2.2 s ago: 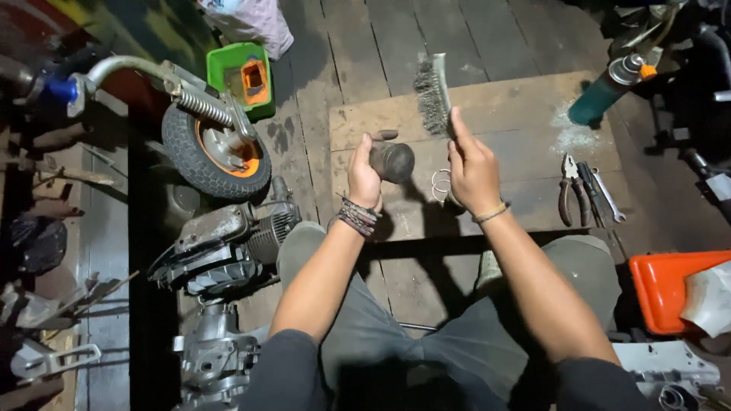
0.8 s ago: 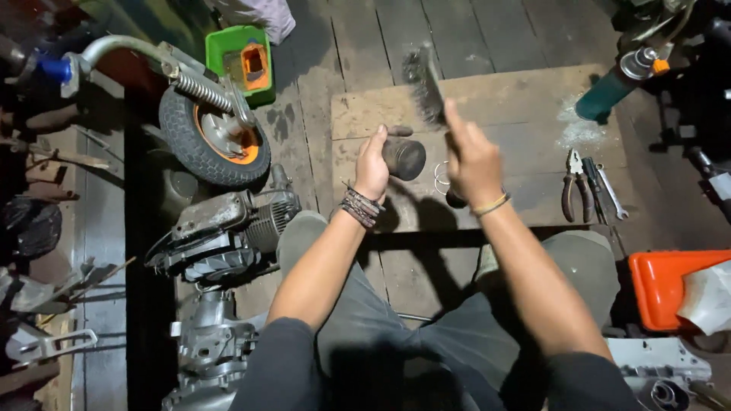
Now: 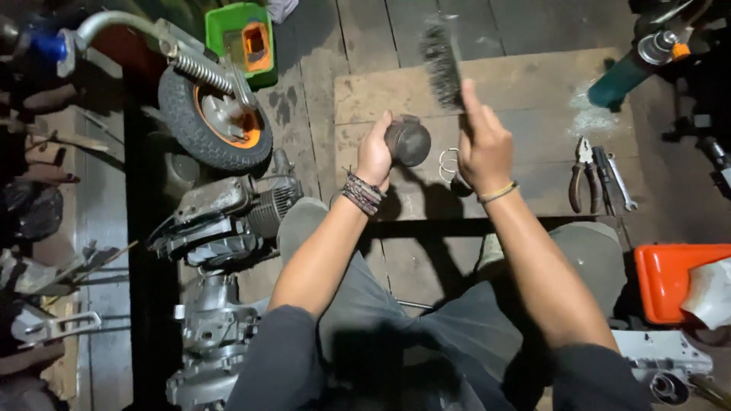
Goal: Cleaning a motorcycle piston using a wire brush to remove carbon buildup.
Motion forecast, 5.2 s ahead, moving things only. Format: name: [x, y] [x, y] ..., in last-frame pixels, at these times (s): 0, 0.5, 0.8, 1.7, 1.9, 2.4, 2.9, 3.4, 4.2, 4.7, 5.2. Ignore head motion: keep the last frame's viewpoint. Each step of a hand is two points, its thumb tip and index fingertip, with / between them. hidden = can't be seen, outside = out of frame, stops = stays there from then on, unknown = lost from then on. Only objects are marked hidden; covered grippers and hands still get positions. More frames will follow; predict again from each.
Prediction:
dark carbon-coated piston: [408, 142] [398, 141] [402, 146] [387, 131] [392, 136] [385, 126] [386, 134] [383, 131] [391, 135] [384, 126] [390, 129]
red-handled wire brush: [457, 91] [442, 103] [455, 89] [410, 133] [451, 89] [430, 114] [415, 134] [429, 105] [430, 108] [441, 102] [440, 108]
left hand: [388, 108]/[400, 117] [376, 113]/[387, 121] [381, 115]/[395, 123] [360, 110]/[377, 107] [365, 106]/[387, 103] [357, 107]/[374, 102] [357, 117]/[373, 114] [357, 108]/[369, 103] [362, 111]/[379, 110] [360, 103]/[381, 100] [363, 106]/[380, 101]
right hand: [466, 119]/[464, 81] [455, 134]/[448, 96] [462, 122]/[461, 84] [434, 151]/[417, 127] [464, 121]/[460, 84] [445, 141]/[436, 106] [433, 156]/[421, 126] [446, 138]/[438, 106] [447, 143]/[438, 108] [455, 139]/[451, 100] [459, 137]/[450, 103]

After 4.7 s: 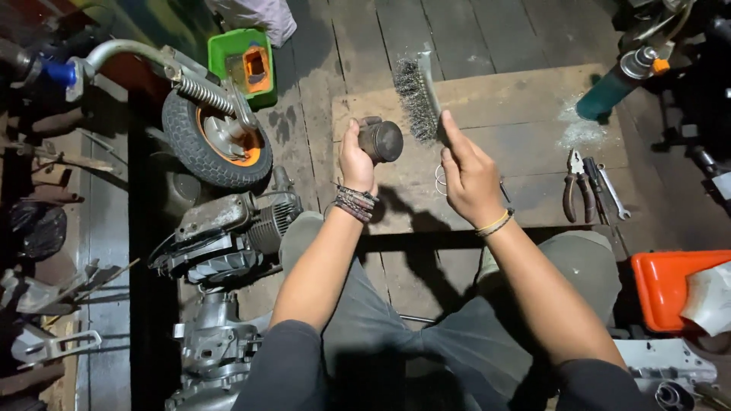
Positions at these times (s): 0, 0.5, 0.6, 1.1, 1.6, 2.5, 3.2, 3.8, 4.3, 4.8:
dark carbon-coated piston: [380, 140] [387, 143] [382, 140] [371, 139] [368, 135] [385, 141] [395, 147] [367, 133] [384, 146] [377, 142]
red-handled wire brush: [435, 118] [433, 123] [429, 125] [447, 112] [419, 138] [445, 125] [450, 124] [422, 137] [428, 128] [448, 121]
left hand: [358, 118]/[378, 116] [361, 121]/[377, 116] [357, 118]/[373, 114] [346, 118]/[363, 117] [341, 116]/[358, 113] [358, 117]/[374, 116] [369, 117]/[385, 123] [339, 118]/[355, 113] [358, 127]/[373, 127] [351, 122]/[366, 126]
right hand: [449, 152]/[444, 115] [452, 150]/[443, 119] [449, 151]/[438, 126] [466, 144]/[456, 111] [454, 181]/[429, 141] [475, 161]/[454, 126] [475, 163]/[456, 126] [453, 182]/[428, 140] [457, 167]/[436, 128] [475, 165]/[455, 125]

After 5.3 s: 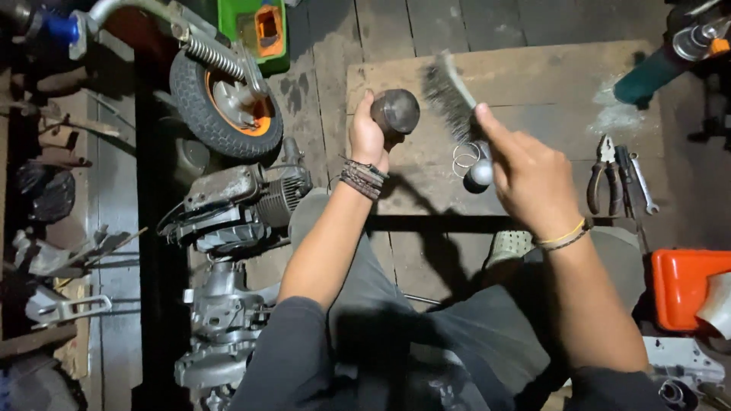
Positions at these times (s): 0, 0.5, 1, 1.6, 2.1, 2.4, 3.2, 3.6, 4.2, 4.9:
dark carbon-coated piston: [395, 112] [404, 123] [393, 102] [424, 128] [409, 111] [420, 123] [422, 139] [408, 126] [418, 121] [423, 120]
red-handled wire brush: hidden hidden hidden [505, 99] [483, 100] [487, 100] [498, 105] [571, 112] [570, 139] [530, 131]
thin metal scraping tool: hidden hidden hidden hidden hidden hidden hidden [525, 166] [525, 166] [494, 143]
left hand: [369, 86]/[384, 98] [378, 98]/[389, 98] [360, 85]/[380, 89] [403, 99]/[412, 98] [394, 83]/[393, 93] [403, 94]/[420, 101] [399, 117]/[420, 119] [378, 104]/[403, 110] [393, 104]/[410, 109] [397, 106]/[416, 104]
right hand: [500, 155]/[478, 112] [483, 158]/[453, 124] [485, 165]/[462, 121] [485, 138]/[490, 89] [473, 142]/[478, 88] [483, 134]/[485, 84] [488, 139]/[490, 87] [559, 113]/[567, 75] [556, 159]/[559, 137] [505, 161]/[515, 155]

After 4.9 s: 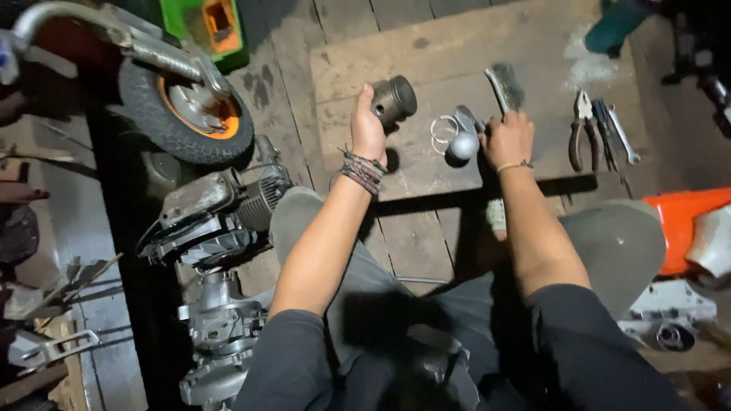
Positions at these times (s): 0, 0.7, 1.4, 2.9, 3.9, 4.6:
dark carbon-coated piston: [393, 100] [391, 103] [406, 111] [410, 117] stops
thin metal scraping tool: [468, 116] [413, 84] [410, 104] [414, 109] hidden hidden
left hand: [365, 88]/[384, 84] [359, 75]/[391, 74] [384, 86]/[407, 86] [392, 81]/[400, 103] [398, 89]/[404, 108] [398, 86]/[406, 102]
right hand: [483, 133]/[492, 125] [439, 112]/[417, 82] [422, 122]/[415, 105] [427, 117]/[421, 114] [427, 113]/[427, 113] [424, 104]/[424, 104]

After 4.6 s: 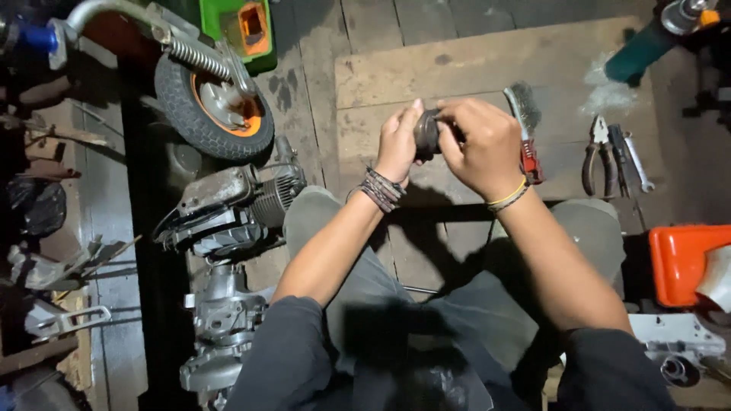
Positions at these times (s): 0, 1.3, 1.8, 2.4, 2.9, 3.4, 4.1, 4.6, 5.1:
right hand: [441, 121]/[441, 121] [431, 128]/[431, 129] [432, 134]/[432, 133] [437, 125]/[435, 127] [438, 125]/[437, 125] [439, 120]/[438, 119] [442, 121]/[441, 123] [437, 131]/[435, 133] [435, 134]/[434, 134]

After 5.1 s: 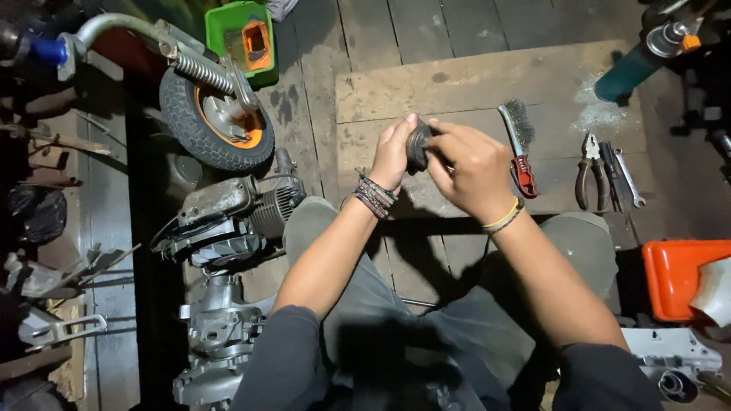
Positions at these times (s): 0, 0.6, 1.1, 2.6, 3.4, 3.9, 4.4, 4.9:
dark carbon-coated piston: [418, 145] [420, 147] [421, 142] [428, 132] [424, 143] stops
right hand: [432, 148]/[431, 148] [438, 141]/[433, 142] [438, 143]/[437, 143] [446, 133]/[446, 133] [441, 141]/[445, 137] [436, 140]/[438, 139] [440, 138]/[440, 137] [444, 131]/[443, 131]

